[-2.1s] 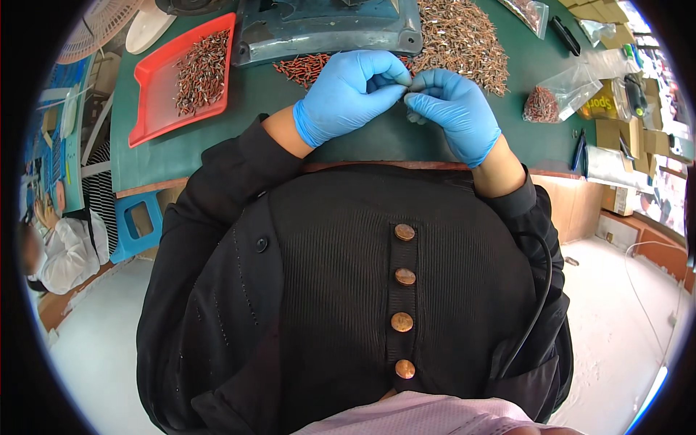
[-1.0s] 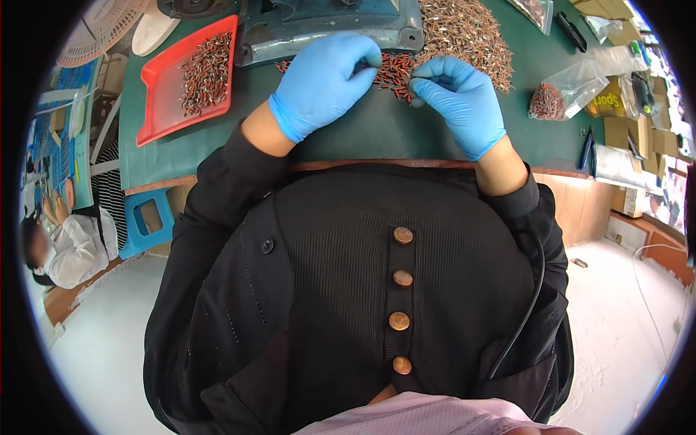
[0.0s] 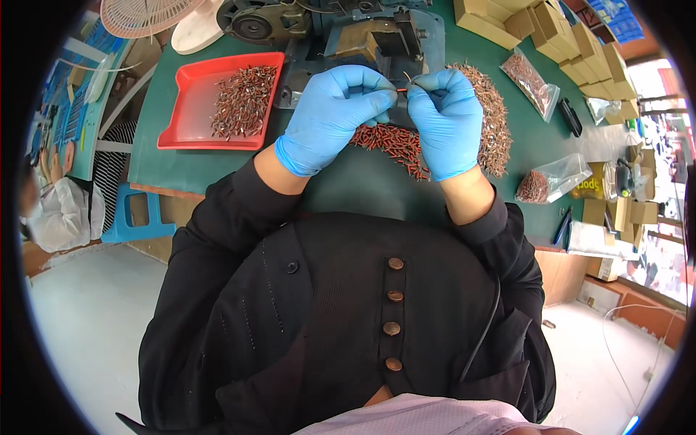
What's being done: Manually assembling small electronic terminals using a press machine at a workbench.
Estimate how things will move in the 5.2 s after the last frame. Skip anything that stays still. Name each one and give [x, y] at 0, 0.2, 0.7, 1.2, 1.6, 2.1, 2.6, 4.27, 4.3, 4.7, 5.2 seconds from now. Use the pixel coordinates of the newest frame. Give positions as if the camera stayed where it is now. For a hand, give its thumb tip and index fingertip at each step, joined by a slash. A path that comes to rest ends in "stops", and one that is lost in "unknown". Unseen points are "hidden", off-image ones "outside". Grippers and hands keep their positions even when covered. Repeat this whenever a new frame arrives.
small red cylindrical component: [400, 90] [399, 68] [395, 8] [396, 5] [397, 3] [403, 13] hidden hidden hidden hidden hidden
thin copper wire terminal: [408, 77] [405, 58] [404, 10] [401, 7] [402, 6] [407, 15] hidden hidden hidden hidden hidden
left hand: [390, 98]/[393, 92] [389, 73]/[392, 65] [390, 16]/[386, 13] [390, 12]/[388, 8] [390, 10]/[390, 4] [396, 20]/[394, 14] [263, 99]/[259, 92] [405, 161]/[408, 155] [397, 153]/[398, 147] [383, 157]/[382, 150] [382, 161]/[383, 153]
right hand: [410, 89]/[417, 83] [408, 67]/[414, 64] [407, 19]/[410, 23] [402, 15]/[406, 20] [403, 14]/[405, 18] [416, 29]/[416, 30] [479, 172]/[479, 165] [426, 171]/[427, 162] [427, 170]/[427, 161] [418, 172]/[421, 165] [418, 174]/[420, 168]

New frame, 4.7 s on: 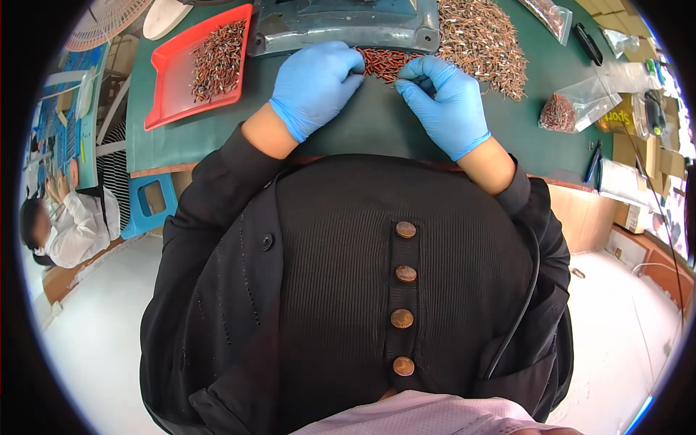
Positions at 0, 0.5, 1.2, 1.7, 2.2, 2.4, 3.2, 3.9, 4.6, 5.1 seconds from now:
small red cylindrical component: hidden [359, 82] [389, 71] [396, 50] [363, 14] outside outside outside hidden hidden
thin copper wire terminal: hidden hidden [398, 58] [404, 42] [371, 1] outside outside outside hidden hidden
left hand: [356, 75]/[354, 68] [356, 81]/[356, 72] [382, 47]/[395, 41] [377, 53]/[384, 40] [352, 21]/[354, 16] outside outside outside [212, 65]/[207, 61] [406, 83]/[405, 80]
right hand: [400, 85]/[402, 76] [402, 88]/[403, 80] [409, 71]/[406, 64] [409, 55]/[410, 47] [375, 12]/[385, 6] outside outside outside [483, 80]/[486, 73] [474, 84]/[480, 82]

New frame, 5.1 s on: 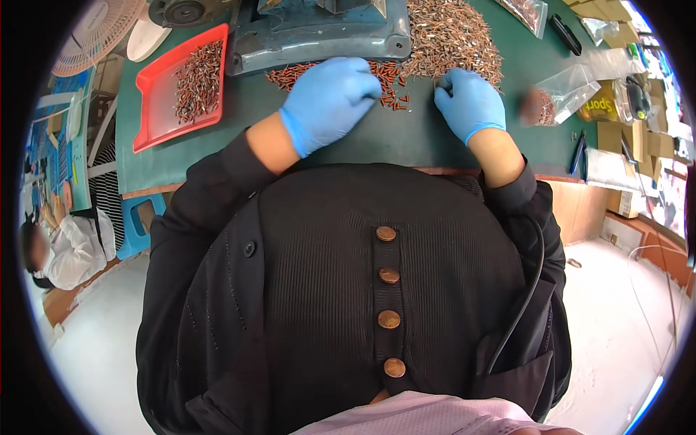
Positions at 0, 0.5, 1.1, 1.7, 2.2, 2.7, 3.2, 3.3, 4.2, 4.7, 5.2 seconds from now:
small red cylindrical component: hidden hidden [395, 74] [387, 68] [382, 49] [359, 38] outside outside outside outside [226, 14]
thin copper wire terminal: hidden hidden [399, 62] [390, 57] [375, 58] [361, 60] outside outside outside outside [234, 9]
left hand: [370, 96]/[369, 94] [382, 93]/[385, 87] [385, 79]/[394, 65] [375, 79]/[378, 63] [368, 64]/[369, 47] [345, 53]/[346, 38] outside outside outside outside [215, 26]/[215, 23]
right hand: [443, 88]/[449, 86] [449, 86]/[450, 77] [409, 72]/[408, 61] [399, 66]/[403, 55] [387, 73]/[386, 63] [371, 67]/[368, 57] outside outside outside outside [431, 36]/[428, 32]

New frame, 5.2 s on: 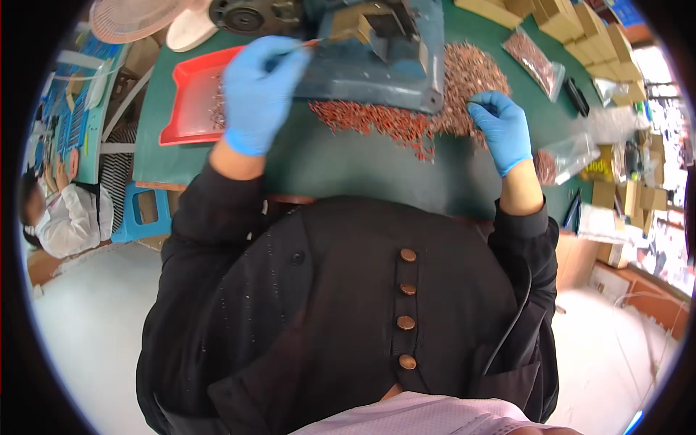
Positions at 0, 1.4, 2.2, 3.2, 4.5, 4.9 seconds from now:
thin copper wire terminal: hidden hidden hidden [448, 140] [434, 124] [434, 117]
left hand: [298, 53]/[297, 48] [403, 138]/[403, 133] [408, 133]/[409, 130] [422, 143]/[432, 135] [416, 133]/[424, 120] [415, 121]/[423, 112]
right hand: [470, 103]/[468, 98] [468, 140]/[470, 136] [477, 140]/[478, 135] [455, 149]/[453, 144] [442, 135]/[441, 127] [440, 129]/[443, 122]

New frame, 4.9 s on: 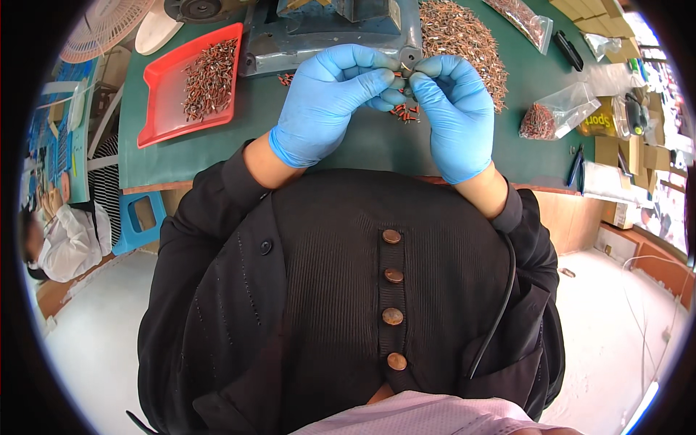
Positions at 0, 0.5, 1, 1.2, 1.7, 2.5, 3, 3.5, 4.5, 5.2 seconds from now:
small red cylindrical component: [397, 74] [386, 67] outside outside outside outside hidden hidden hidden hidden
thin copper wire terminal: [406, 66] [390, 54] outside outside outside outside hidden hidden hidden hidden
left hand: [383, 73]/[393, 63] [374, 71]/[381, 67] outside outside outside outside [196, 72]/[192, 69] [368, 78]/[368, 68] [397, 98]/[400, 94] [395, 90]/[402, 86]
right hand: [414, 79]/[418, 72] [397, 66]/[404, 55] outside outside outside outside [458, 97]/[455, 90] [457, 100]/[457, 95] stops

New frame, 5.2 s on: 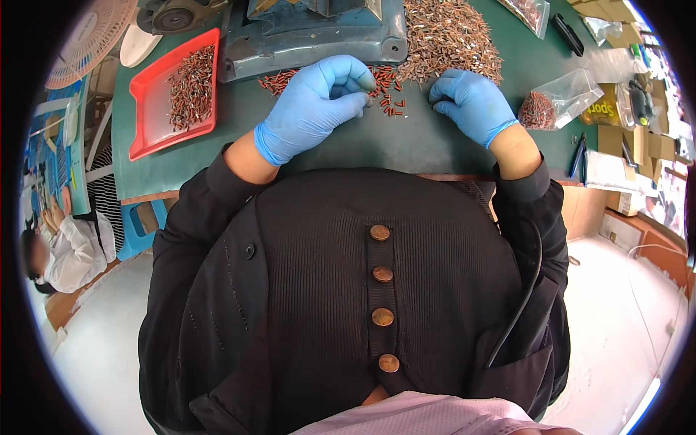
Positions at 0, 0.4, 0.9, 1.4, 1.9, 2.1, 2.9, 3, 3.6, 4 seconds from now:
small red cylindrical component: hidden hidden hidden hidden [346, 77] [336, 77] outside outside outside outside
thin copper wire terminal: hidden [404, 99] [385, 96] [376, 88] [357, 54] [337, 57] [367, 23] stops
left hand: [362, 98]/[369, 94] [373, 102]/[383, 89] [370, 95]/[376, 87] [354, 83]/[360, 74] [340, 88]/[333, 66] [327, 86]/[319, 62] outside outside outside outside
right hand: [440, 103]/[438, 96] [413, 104]/[412, 99] [386, 112]/[387, 91] [386, 93]/[385, 82] [363, 67]/[363, 54] [347, 70]/[348, 59] [371, 32]/[378, 23] [378, 38]/[383, 31] stops

